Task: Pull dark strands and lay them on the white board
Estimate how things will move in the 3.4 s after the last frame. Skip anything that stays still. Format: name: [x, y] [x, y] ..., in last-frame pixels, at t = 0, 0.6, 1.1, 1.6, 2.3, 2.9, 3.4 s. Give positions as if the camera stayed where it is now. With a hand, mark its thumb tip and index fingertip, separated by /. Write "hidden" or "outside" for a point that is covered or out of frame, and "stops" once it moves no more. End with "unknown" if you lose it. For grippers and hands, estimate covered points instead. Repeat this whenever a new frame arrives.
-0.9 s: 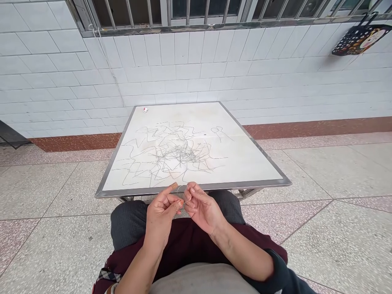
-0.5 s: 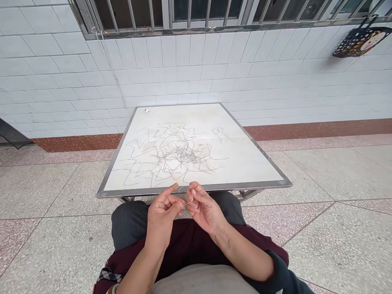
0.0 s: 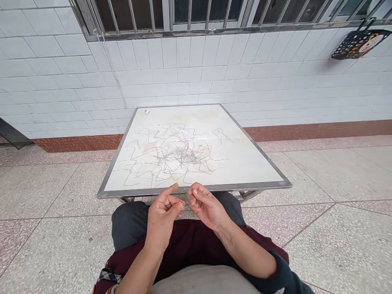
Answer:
thin dark strand: [186, 198] [186, 201] [185, 203] [186, 207] [183, 224] [172, 216] [168, 217]
left hand: [183, 200]/[177, 186] [186, 204]/[181, 187] [184, 201]/[178, 186] [184, 203]/[178, 188] [187, 206]/[181, 192] [169, 196]/[161, 186] [155, 194]/[146, 184]
right hand: [193, 190]/[192, 194] [189, 189]/[187, 198] [192, 188]/[182, 196] [192, 194]/[183, 193] [189, 197]/[185, 194] [174, 213]/[172, 217] [179, 215]/[177, 220]

